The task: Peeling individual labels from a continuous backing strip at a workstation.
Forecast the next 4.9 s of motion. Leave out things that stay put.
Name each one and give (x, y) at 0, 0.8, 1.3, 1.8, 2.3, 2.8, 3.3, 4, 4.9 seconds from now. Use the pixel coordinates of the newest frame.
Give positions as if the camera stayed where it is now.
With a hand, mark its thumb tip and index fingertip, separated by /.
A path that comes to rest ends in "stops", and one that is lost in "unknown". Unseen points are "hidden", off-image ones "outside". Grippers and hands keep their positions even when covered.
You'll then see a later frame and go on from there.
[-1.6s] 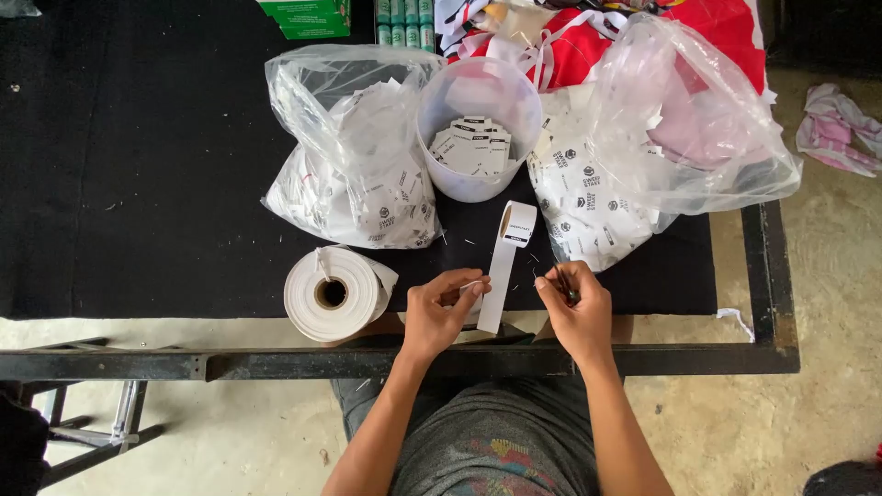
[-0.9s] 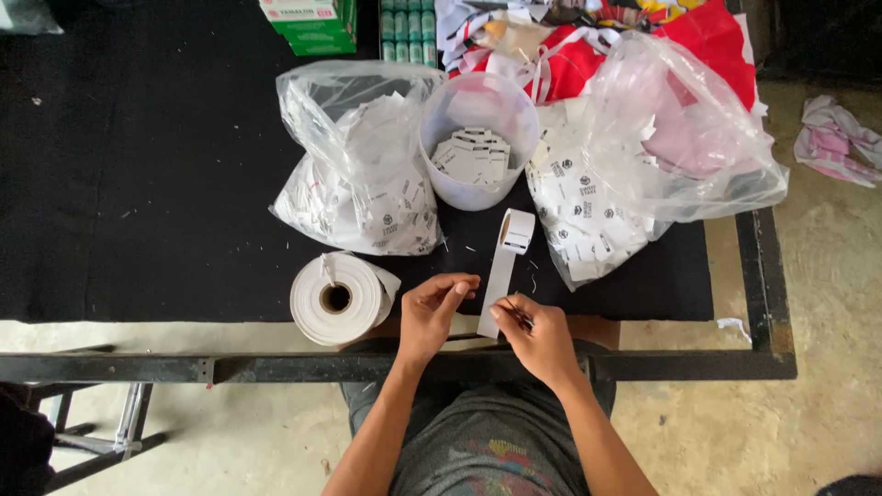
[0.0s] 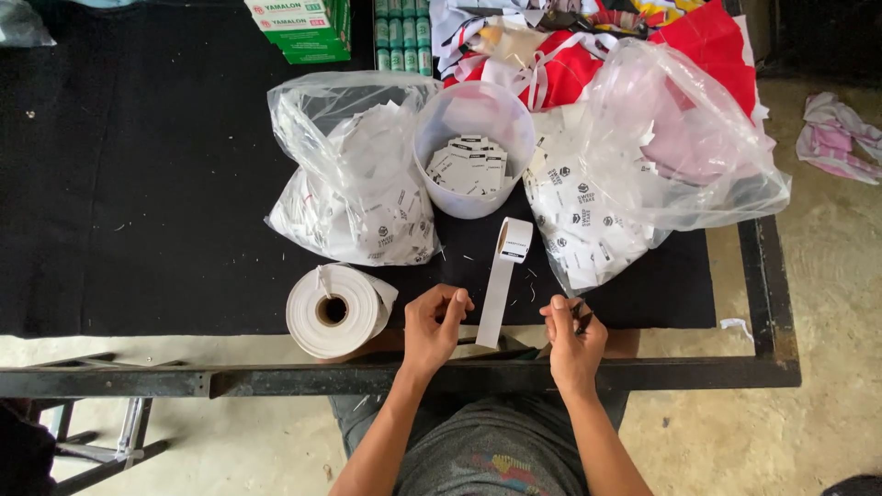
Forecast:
red and green thread snips: (576, 320) (576, 315) (568, 310) (559, 311) (526, 333) (543, 318) (533, 318) stops
left hand: (460, 285)/(472, 305) (492, 323)/(503, 304) (497, 312)/(499, 312) (488, 308)/(492, 307) (485, 313)/(487, 303) (489, 307)/(489, 303) (491, 309)/(487, 286) (491, 308)/(495, 302) (491, 308)/(496, 305)
right hand: (557, 298)/(541, 316) (553, 296)/(538, 314) (547, 296)/(533, 311) (537, 298)/(523, 311) (498, 328)/(493, 334) (507, 310)/(510, 312) (505, 313)/(502, 303) stops

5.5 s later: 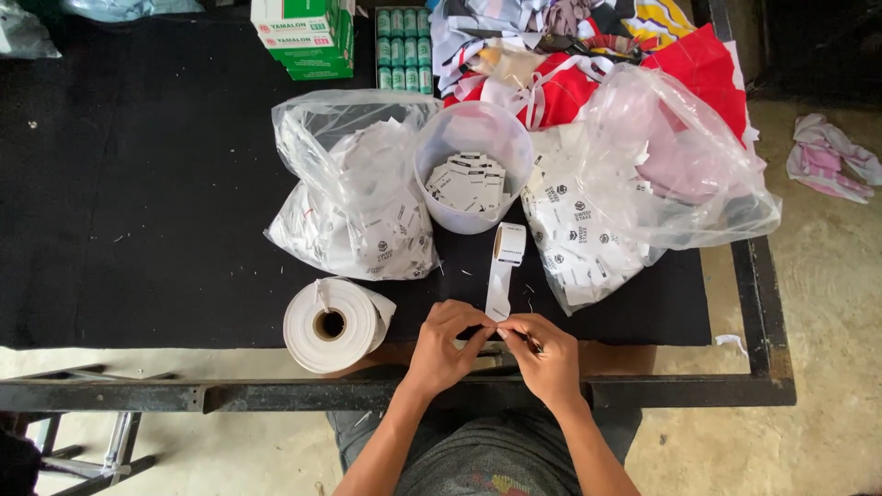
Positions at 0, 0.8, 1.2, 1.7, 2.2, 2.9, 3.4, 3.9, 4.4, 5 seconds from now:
red and green thread snips: (532, 343) (533, 342) (533, 339) (533, 337) (533, 336) (530, 324) (521, 333) stops
right hand: (506, 326)/(497, 324) (504, 324)/(498, 320) (504, 325)/(498, 321) (507, 323)/(503, 324) (506, 329)/(502, 323) (519, 325)/(509, 305) (506, 336)/(502, 327) stops

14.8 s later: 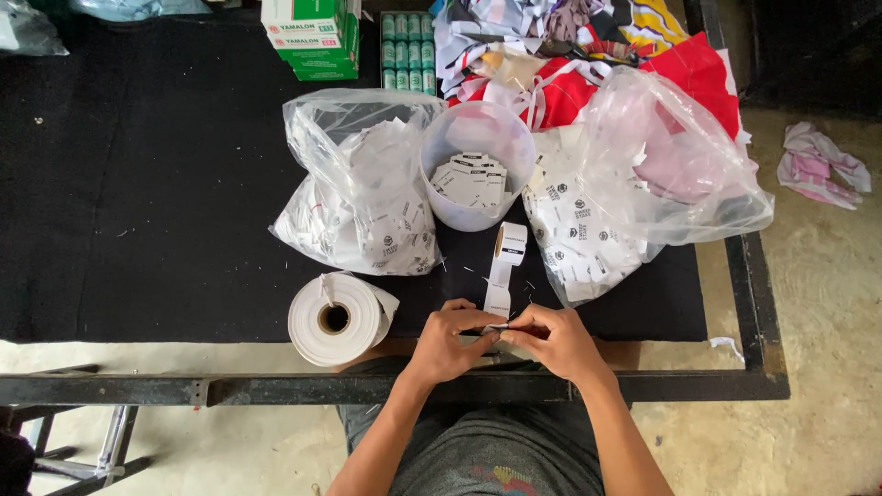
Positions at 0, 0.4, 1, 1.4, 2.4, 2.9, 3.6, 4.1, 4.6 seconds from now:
red and green thread snips: (528, 331) (528, 329) (529, 330) (527, 329) (540, 306) (541, 305) (569, 308) stops
cut white label piece: hidden hidden hidden hidden (476, 285) (477, 291) (485, 298) (483, 311) (473, 314)
left hand: (496, 333)/(506, 322) (496, 334)/(506, 322) (495, 335)/(507, 322) (493, 335)/(506, 321) (466, 311)/(485, 293) (475, 308)/(480, 293) (468, 308)/(481, 306) (488, 312)/(487, 331) (476, 305)/(479, 311)
right hand: (502, 333)/(505, 328) (502, 336)/(513, 327) (501, 336)/(512, 327) (501, 337)/(512, 329) (527, 303)/(535, 286) (523, 300)/(528, 285) (495, 318)/(489, 316) (490, 310)/(487, 311) (513, 298)/(507, 299)

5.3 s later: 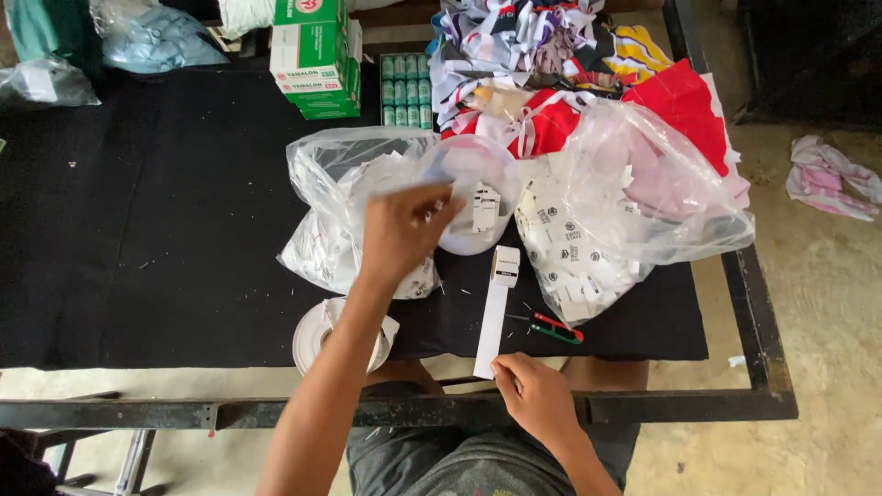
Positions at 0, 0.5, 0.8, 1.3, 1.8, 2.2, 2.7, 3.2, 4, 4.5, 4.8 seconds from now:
left hand: (463, 201)/(460, 195) (468, 204)/(465, 207) (462, 207)/(465, 204) (471, 172)/(441, 196) (474, 352)/(472, 366) (466, 372)/(490, 363) (465, 377)/(488, 368) (468, 380)/(489, 371) (469, 380)/(487, 370) (481, 367)/(478, 356) (488, 364)/(488, 360)
right hand: (496, 370)/(494, 369) (498, 365)/(498, 366) (499, 366)/(498, 365) (498, 364)/(498, 360) (498, 376)/(484, 366) (489, 392)/(482, 391) (511, 347)/(505, 337) (495, 286)/(501, 280) (518, 261)/(521, 256) (517, 279)/(530, 248) (519, 299)/(542, 261)

